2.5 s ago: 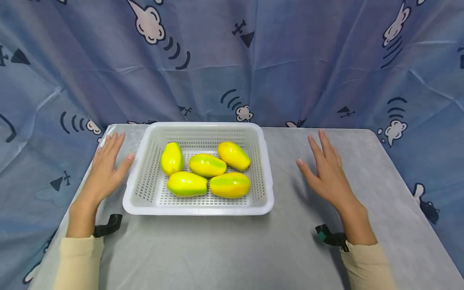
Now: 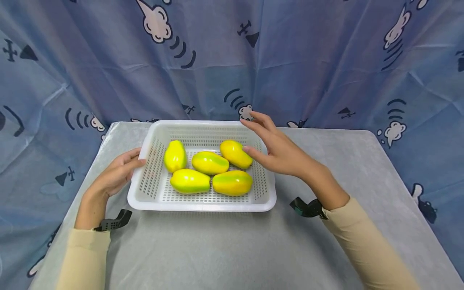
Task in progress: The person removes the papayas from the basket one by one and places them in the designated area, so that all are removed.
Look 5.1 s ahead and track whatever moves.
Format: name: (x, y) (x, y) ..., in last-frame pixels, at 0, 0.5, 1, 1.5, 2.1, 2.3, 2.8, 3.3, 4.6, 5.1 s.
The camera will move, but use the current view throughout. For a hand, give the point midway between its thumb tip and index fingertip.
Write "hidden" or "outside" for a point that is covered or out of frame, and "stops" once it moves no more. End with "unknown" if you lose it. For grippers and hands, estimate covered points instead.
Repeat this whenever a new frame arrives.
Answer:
right hand: (250, 135) (234, 136) (224, 134) (216, 145) (211, 157) (208, 160) (205, 164) (207, 163) (213, 155) (217, 158)

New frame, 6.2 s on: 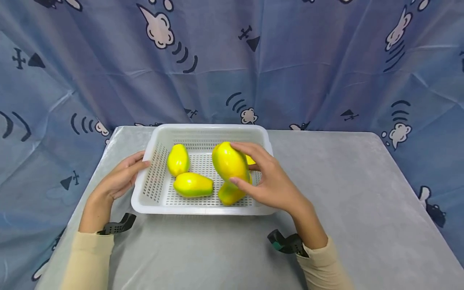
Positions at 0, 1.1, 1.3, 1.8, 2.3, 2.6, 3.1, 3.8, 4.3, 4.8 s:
yellow-green papaya: (231, 164) (255, 150) (258, 149) (268, 145) (277, 143) (280, 142) (287, 142) (295, 139) (296, 140) (301, 139)
right hand: (239, 163) (266, 147) (270, 147) (278, 144) (288, 140) (291, 139) (297, 138) (305, 137) (306, 135) (310, 135)

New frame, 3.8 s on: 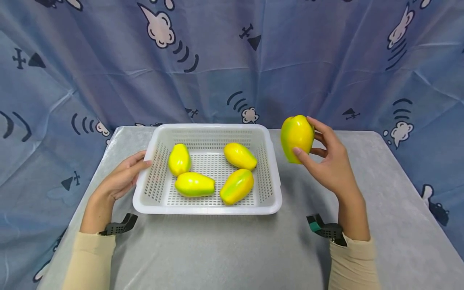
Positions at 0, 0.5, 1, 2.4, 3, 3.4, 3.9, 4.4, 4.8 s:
yellow-green papaya: (297, 139) (298, 139) (303, 138) (299, 142) (295, 149) (293, 153) (292, 157) stops
right hand: (307, 136) (308, 134) (312, 134) (308, 137) (302, 142) (300, 147) (298, 150) stops

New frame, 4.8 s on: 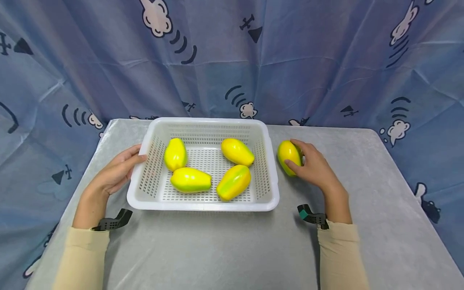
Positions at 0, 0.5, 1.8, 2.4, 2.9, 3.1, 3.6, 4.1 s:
right hand: (296, 151) (297, 151) (304, 140) (296, 138) (277, 133) (270, 133) (254, 135) (243, 138)

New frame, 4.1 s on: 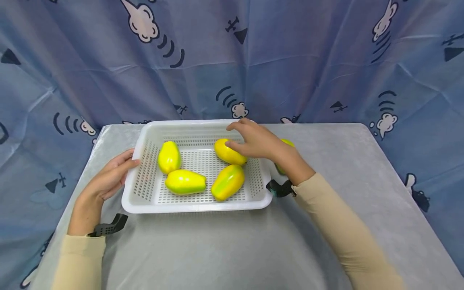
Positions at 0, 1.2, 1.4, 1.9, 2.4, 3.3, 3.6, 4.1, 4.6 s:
yellow papaya: (231, 151) (226, 153) (224, 155) (225, 156) (223, 156) (216, 153) (217, 153) (220, 149) (227, 149)
right hand: (234, 138) (227, 153) (226, 154) (224, 152) (222, 151) (219, 149) (219, 149) (225, 144) (232, 144)

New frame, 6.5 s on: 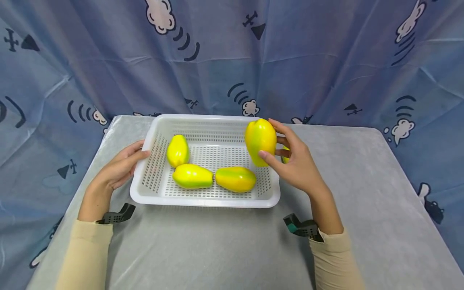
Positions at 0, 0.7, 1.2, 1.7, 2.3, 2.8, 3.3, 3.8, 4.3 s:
yellow papaya: (260, 143) (271, 140) (276, 139) (276, 139) (281, 137) (286, 136) (289, 135) (281, 138) (287, 136)
right hand: (271, 138) (282, 135) (287, 133) (287, 134) (292, 133) (296, 132) (300, 131) (292, 133) (298, 131)

